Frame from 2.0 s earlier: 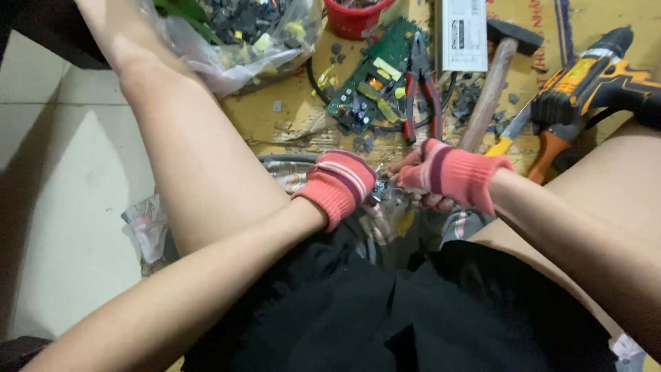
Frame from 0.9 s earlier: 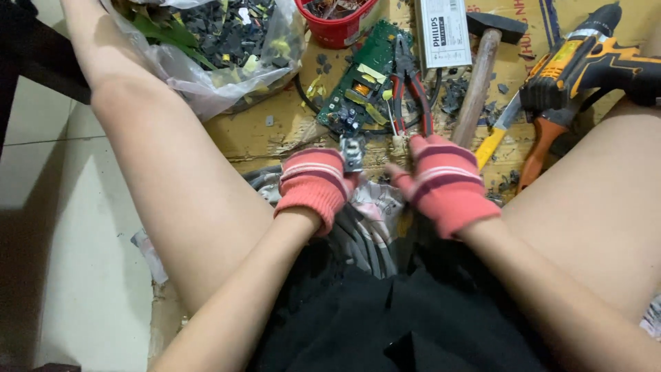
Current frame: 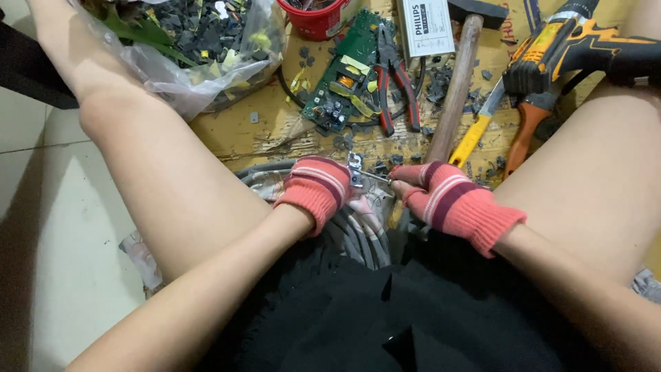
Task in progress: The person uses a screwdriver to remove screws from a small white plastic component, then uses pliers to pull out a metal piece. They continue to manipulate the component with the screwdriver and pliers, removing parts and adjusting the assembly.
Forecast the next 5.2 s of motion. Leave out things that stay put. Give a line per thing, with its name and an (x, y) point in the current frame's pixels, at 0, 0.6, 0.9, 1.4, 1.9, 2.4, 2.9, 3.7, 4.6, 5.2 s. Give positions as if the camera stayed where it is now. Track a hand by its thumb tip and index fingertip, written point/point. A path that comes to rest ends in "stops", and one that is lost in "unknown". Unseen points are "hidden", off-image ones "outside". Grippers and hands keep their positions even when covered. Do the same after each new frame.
small metal heatsink component: (355, 170) (364, 164) (370, 160) (365, 142) (343, 137) (353, 157) (365, 176) (364, 172) (365, 172) (354, 165)
screwdriver with wrapped handle: (393, 183) (383, 175) (382, 171) (375, 159) (389, 148) (410, 173) (405, 181) (390, 178) (398, 174) (371, 175)
left hand: (374, 171)/(349, 167) (377, 178)/(352, 176) (383, 175)/(357, 175) (382, 170)/(357, 172) (366, 158)/(339, 161) (364, 172)/(347, 172) (346, 187)/(337, 195) (344, 178)/(341, 188) (346, 182)/(341, 190) (349, 182)/(338, 189)
right hand: (398, 188)/(386, 181) (389, 190)/(378, 174) (390, 184)/(382, 176) (379, 170)/(368, 154) (405, 170)/(394, 147) (429, 188)/(414, 164) (424, 180)/(408, 167) (397, 180)/(393, 176) (403, 173)/(395, 170) (373, 183)/(379, 172)

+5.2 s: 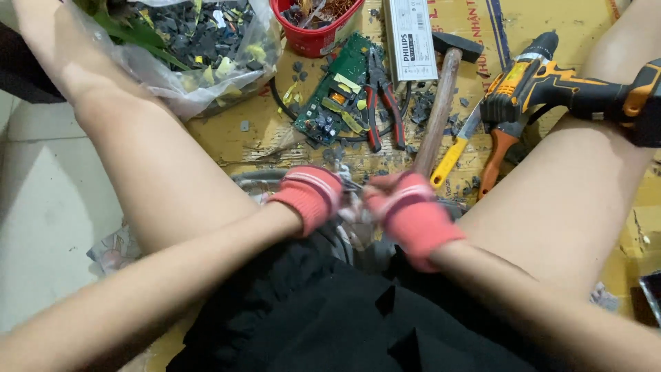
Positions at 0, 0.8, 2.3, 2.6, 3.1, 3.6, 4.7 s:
screwdriver with wrapped handle: (362, 189) (382, 193) (371, 191) (364, 197) (361, 194) (360, 192) (383, 191)
left hand: (338, 195)/(327, 202) (350, 205)/(323, 197) (341, 196)/(326, 202) (339, 198)/(324, 203) (340, 196)/(326, 199) (340, 192)/(328, 197) (347, 194)/(321, 193)
right hand: (364, 197)/(369, 187) (399, 196)/(387, 191) (374, 201)/(369, 191) (376, 221)/(370, 209) (370, 200)/(363, 194) (371, 191)/(370, 192) (385, 194)/(378, 179)

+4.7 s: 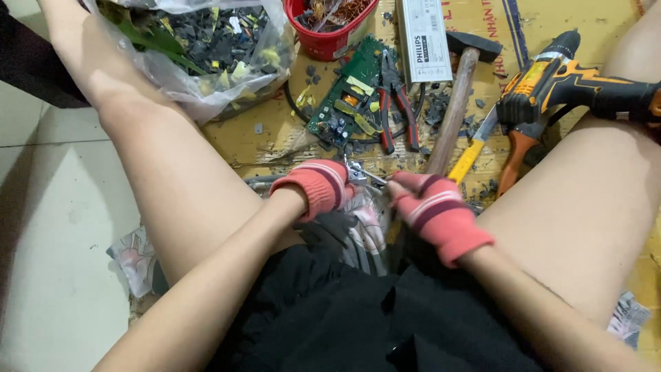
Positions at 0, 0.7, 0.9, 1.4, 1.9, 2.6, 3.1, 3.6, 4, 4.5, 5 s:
small metal heatsink component: (355, 173) (349, 167) (349, 154) (377, 148) (374, 154) (361, 149) (349, 143) (335, 136) (339, 142) (333, 134) (359, 156)
screwdriver with wrapped handle: (388, 185) (389, 170) (396, 158) (404, 149) stops
knife with yellow handle: (476, 144) (476, 144) (476, 144) (478, 145) (412, 126) (387, 150) (379, 135) (394, 154) (397, 159) (380, 159) (439, 112)
left hand: (357, 191)/(331, 190) (349, 190)/(331, 192) (359, 175)/(337, 182) (384, 146)/(370, 159) (381, 185)/(367, 183) (357, 171)/(332, 172) (348, 167)/(321, 167) (345, 166)/(318, 166) (350, 170)/(322, 169) (359, 178)/(330, 176) (372, 181)/(342, 180)
right hand: (394, 190)/(388, 175) (390, 179)/(387, 164) (403, 179)/(395, 154) (466, 129)/(468, 138) (421, 168)/(405, 139) (406, 184)/(394, 138) (397, 165)/(389, 140) (418, 186)/(397, 157) (425, 188)/(402, 160) (398, 188)/(382, 164) (445, 134)/(439, 119)

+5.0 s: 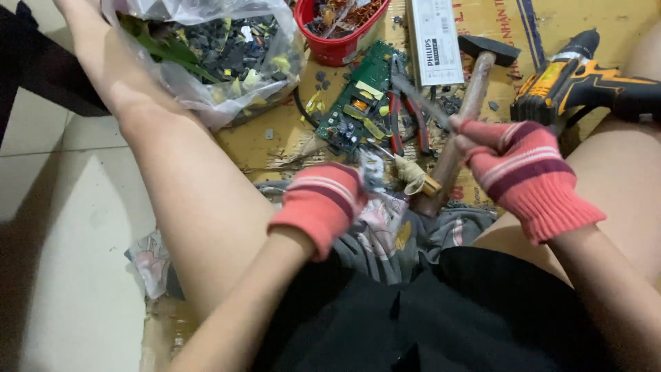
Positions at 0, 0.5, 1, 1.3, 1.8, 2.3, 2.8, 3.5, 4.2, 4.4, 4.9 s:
small metal heatsink component: (372, 170) (361, 166) (367, 168) (362, 163) (374, 165) (376, 164) stops
knife with yellow handle: (451, 127) (390, 166) (394, 150) (397, 167) (387, 159) (386, 153) (394, 152) (390, 157) (406, 158) (399, 160) (438, 138)
left hand: (386, 195)/(356, 194) (392, 205)/(371, 203) (387, 196)/(372, 205) (375, 194)/(340, 188) (382, 190)/(345, 193) (391, 197)/(351, 200) (393, 198)/(351, 200) (386, 192)/(342, 193) (390, 189)/(355, 189) (392, 194)/(360, 191) (387, 191)/(364, 187)
right hand: (460, 147)/(453, 131) (407, 185)/(381, 133) (406, 173)/(389, 146) (410, 184)/(393, 135) (393, 168)/(381, 136) (397, 170)/(384, 141) (399, 159)/(380, 138) (397, 164)/(384, 136) (406, 159)/(387, 133) (402, 161)/(378, 126) (437, 137)/(427, 122)

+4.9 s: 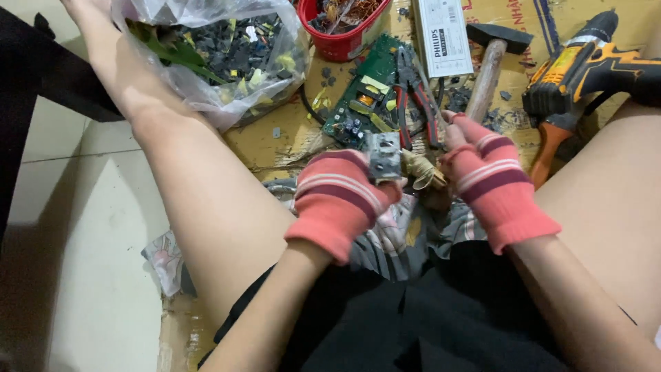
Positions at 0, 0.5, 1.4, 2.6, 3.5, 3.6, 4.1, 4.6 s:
small metal heatsink component: (383, 157) (362, 147) (362, 158) (360, 165) (363, 168) (365, 170) (377, 165) (370, 177)
knife with yellow handle: (446, 132) (393, 177) (388, 183) (389, 169) (388, 178) (393, 159) (430, 130) (447, 134)
left hand: (393, 188)/(371, 185) (381, 179)/(379, 178) (371, 196)/(376, 193) (375, 199)/(371, 204) (373, 204)/(371, 202) (373, 206)/(373, 205) (389, 196)/(375, 192) (377, 190)/(358, 183)
right hand: (445, 132)/(435, 116) (407, 185)/(390, 126) (397, 193)/(380, 127) (398, 183)/(372, 135) (395, 187)/(372, 144) (400, 174)/(378, 149) (438, 142)/(422, 124) (448, 146)/(459, 133)

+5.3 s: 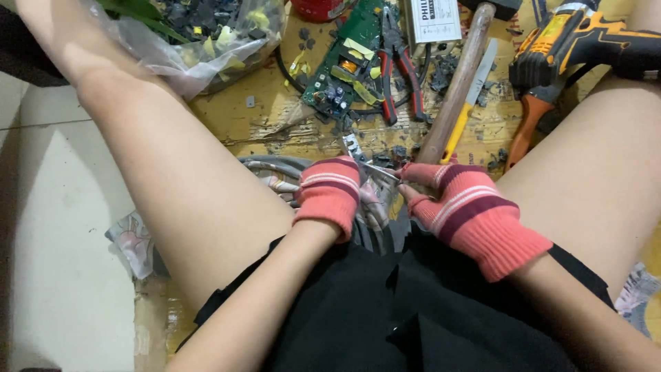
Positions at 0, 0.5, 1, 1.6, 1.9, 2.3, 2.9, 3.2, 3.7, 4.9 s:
screwdriver with wrapped handle: (401, 180) (391, 172) (389, 166) (405, 161) (403, 169) (401, 162) (383, 169) (383, 174) (388, 175) hidden
left hand: (367, 181)/(351, 176) (374, 181)/(361, 178) (375, 176)/(365, 175) (365, 182)/(357, 183) (360, 182)/(354, 184) (360, 181)/(355, 185) (359, 175)/(356, 182) (358, 174)/(355, 179) (359, 180)/(356, 181) (368, 173)/(364, 165)
right hand: (407, 192)/(399, 178) (397, 185)/(383, 175) (393, 180)/(385, 173) (423, 172)/(407, 155) (420, 179)/(399, 167) (413, 174)/(392, 161) (397, 175)/(379, 164) (395, 180)/(390, 177) (401, 174)/(398, 161) (384, 187)/(390, 192)

